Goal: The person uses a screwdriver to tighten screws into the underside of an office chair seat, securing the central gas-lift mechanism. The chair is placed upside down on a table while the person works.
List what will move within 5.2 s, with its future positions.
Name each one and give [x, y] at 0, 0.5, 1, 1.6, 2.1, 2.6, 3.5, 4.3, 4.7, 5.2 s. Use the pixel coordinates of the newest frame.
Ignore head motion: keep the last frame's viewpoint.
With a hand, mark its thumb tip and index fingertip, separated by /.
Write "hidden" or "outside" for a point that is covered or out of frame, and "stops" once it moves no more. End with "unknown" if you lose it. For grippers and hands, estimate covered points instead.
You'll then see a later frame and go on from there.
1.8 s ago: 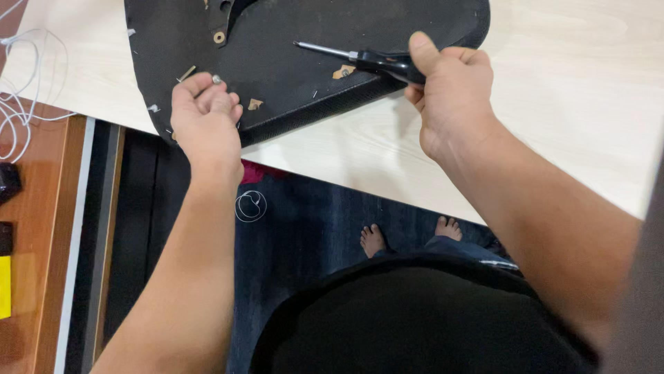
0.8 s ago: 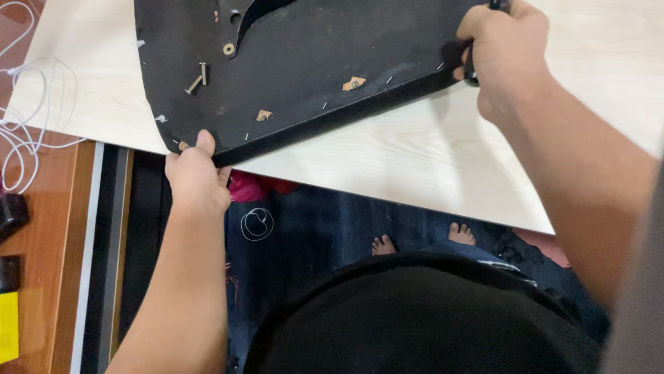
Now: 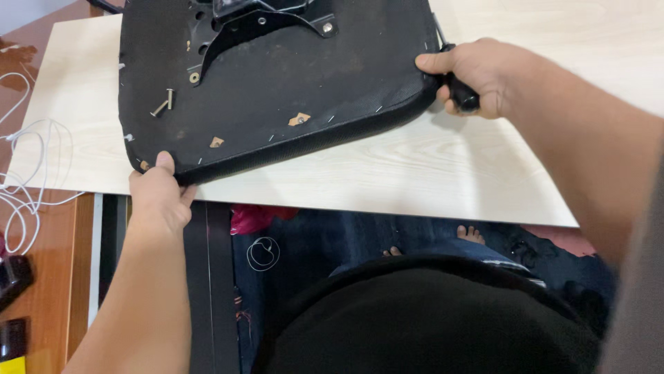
black office chair seat with gas-lift mechanism: [270, 52] [265, 60] [274, 81] [297, 84] [316, 118] stops
black-handled screwdriver: [450, 68] [425, 131] [442, 107] [424, 158] [358, 143] [344, 138] [276, 106] hidden hidden hidden
silver screw: [328, 28] [328, 28] [328, 28] [328, 28] [328, 28] [304, 135] hidden hidden hidden hidden
left hand: [164, 157]/[151, 160] [194, 141]/[165, 156] [259, 163]/[203, 180] [235, 156]/[208, 131] [293, 158]/[279, 124] [299, 162]/[289, 127] [293, 146]/[288, 152] [301, 145]/[294, 149] [297, 149]/[292, 154] [294, 148]/[291, 152]
right hand: [421, 58]/[428, 76] [387, 132]/[412, 130] [401, 92]/[416, 109] [392, 166]/[396, 164] [378, 177]/[366, 135] [343, 152]/[335, 118] [245, 104]/[218, 51] [244, 102]/[235, 55] [244, 119]/[231, 59] [263, 119]/[248, 79]

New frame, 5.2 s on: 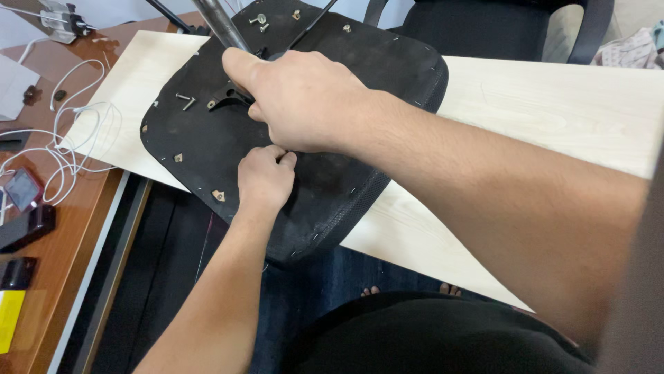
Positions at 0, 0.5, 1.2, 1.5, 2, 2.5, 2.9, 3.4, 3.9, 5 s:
left hand: [292, 152]/[289, 155] [290, 157]/[288, 153] [290, 165]/[288, 153] [288, 167]/[287, 153] [285, 166]/[288, 152] [288, 168]/[287, 155] [289, 167]/[289, 156] [289, 161]/[291, 153] [270, 120]/[262, 114] [270, 102]/[259, 100]
right hand: [258, 114]/[253, 83] [246, 95]/[266, 68] [234, 116]/[247, 74] [242, 89]/[243, 47] [268, 104]/[243, 86] [242, 89]/[241, 53] [253, 99]/[238, 80] [206, 114]/[202, 63] [218, 105]/[209, 66] [222, 103]/[199, 62]

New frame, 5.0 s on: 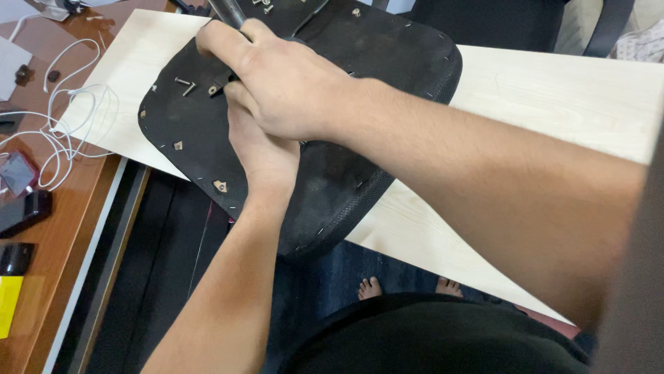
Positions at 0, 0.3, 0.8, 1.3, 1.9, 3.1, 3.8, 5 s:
black-handled screwdriver: hidden hidden [239, 76] [240, 67] [240, 68] [250, 67] [254, 67] [262, 68]
left hand: [276, 89]/[265, 86] [249, 82]/[259, 76] [284, 97]/[253, 98] [288, 100]/[263, 88] [281, 96]/[259, 83] [291, 91]/[267, 85] [282, 95]/[258, 89] [291, 94]/[270, 83]
right hand: [227, 88]/[205, 44] [222, 78]/[201, 43] [234, 83]/[196, 40] [231, 74]/[187, 33] [232, 84]/[202, 34] [244, 71]/[218, 35] [236, 80]/[222, 47] [237, 78]/[232, 51]

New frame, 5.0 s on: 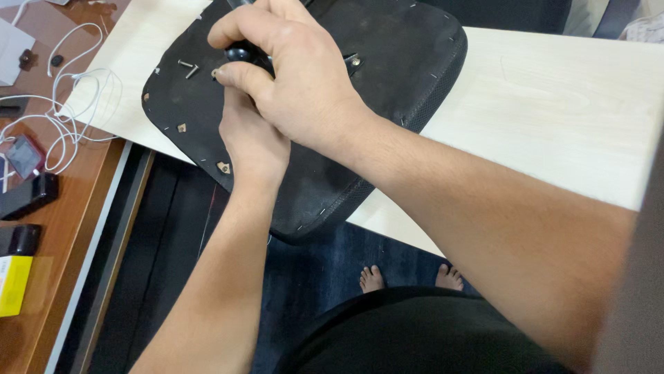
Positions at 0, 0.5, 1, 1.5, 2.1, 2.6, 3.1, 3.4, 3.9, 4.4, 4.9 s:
black-handled screwdriver: [252, 60] [252, 59] [256, 48] [254, 64] [246, 66] [247, 70] [246, 72] [255, 78] [253, 69] [258, 62] [258, 63]
left hand: [285, 87]/[264, 77] [280, 75]/[266, 74] [291, 80]/[271, 74] [284, 87]/[273, 83] [286, 85]/[268, 84] [287, 80]/[272, 81] [278, 79]/[271, 81] [286, 85]/[260, 91] [289, 84]/[266, 82] stops
right hand: [227, 70]/[221, 42] [230, 69]/[221, 30] [241, 56]/[228, 11] [252, 52]/[228, 19] [248, 71]/[218, 39] [249, 73]/[219, 45] [254, 75]/[218, 47] [240, 88]/[223, 58] [254, 76]/[230, 46] [257, 65]/[231, 33] [257, 68]/[229, 39]

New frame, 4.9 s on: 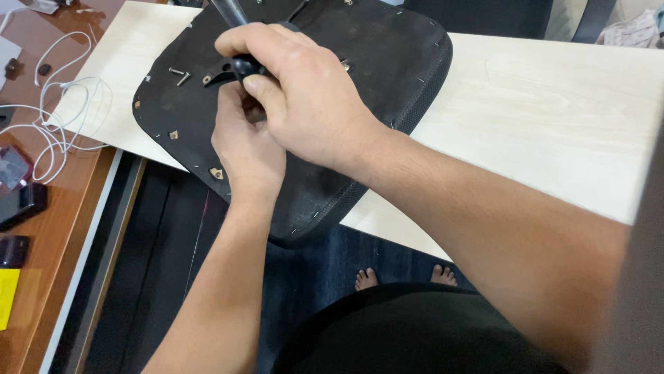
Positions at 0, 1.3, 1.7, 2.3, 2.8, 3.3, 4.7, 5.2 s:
black-handled screwdriver: [251, 73] [264, 92] hidden hidden hidden hidden [271, 80] [277, 78]
silver screw: hidden [286, 152] hidden hidden hidden hidden [336, 141] hidden
left hand: [278, 93]/[260, 88] [407, 333]/[412, 221] [304, 153]/[286, 97] [267, 142]/[244, 98] [260, 154]/[238, 108] [283, 197]/[265, 145] [265, 100]/[254, 60] [293, 112]/[289, 97]
right hand: [250, 78]/[221, 49] [237, 88]/[217, 59] [225, 96]/[206, 68] [222, 104]/[206, 75] [229, 115]/[215, 85] [230, 126]/[219, 96] [266, 80]/[249, 46] [262, 87]/[265, 66]

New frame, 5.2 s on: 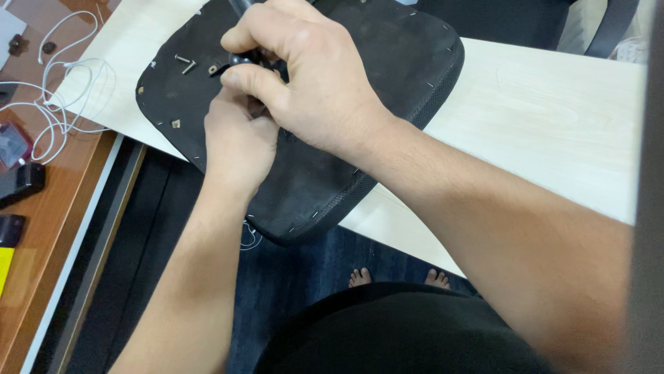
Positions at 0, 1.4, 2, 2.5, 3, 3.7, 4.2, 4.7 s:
black-handled screwdriver: [252, 65] [260, 74] [261, 79] [254, 77] [256, 71] stops
left hand: [276, 104]/[274, 88] [276, 106]/[260, 94] [288, 89]/[267, 87] [285, 96]/[266, 95] [288, 92]/[274, 82] [286, 93]/[264, 96] [278, 94]/[258, 88] [281, 96]/[262, 95]
right hand: [236, 75]/[240, 52] [245, 84]/[242, 49] [249, 87]/[236, 59] [252, 76]/[230, 55] [256, 69]/[234, 44] [246, 76]/[236, 47] stops

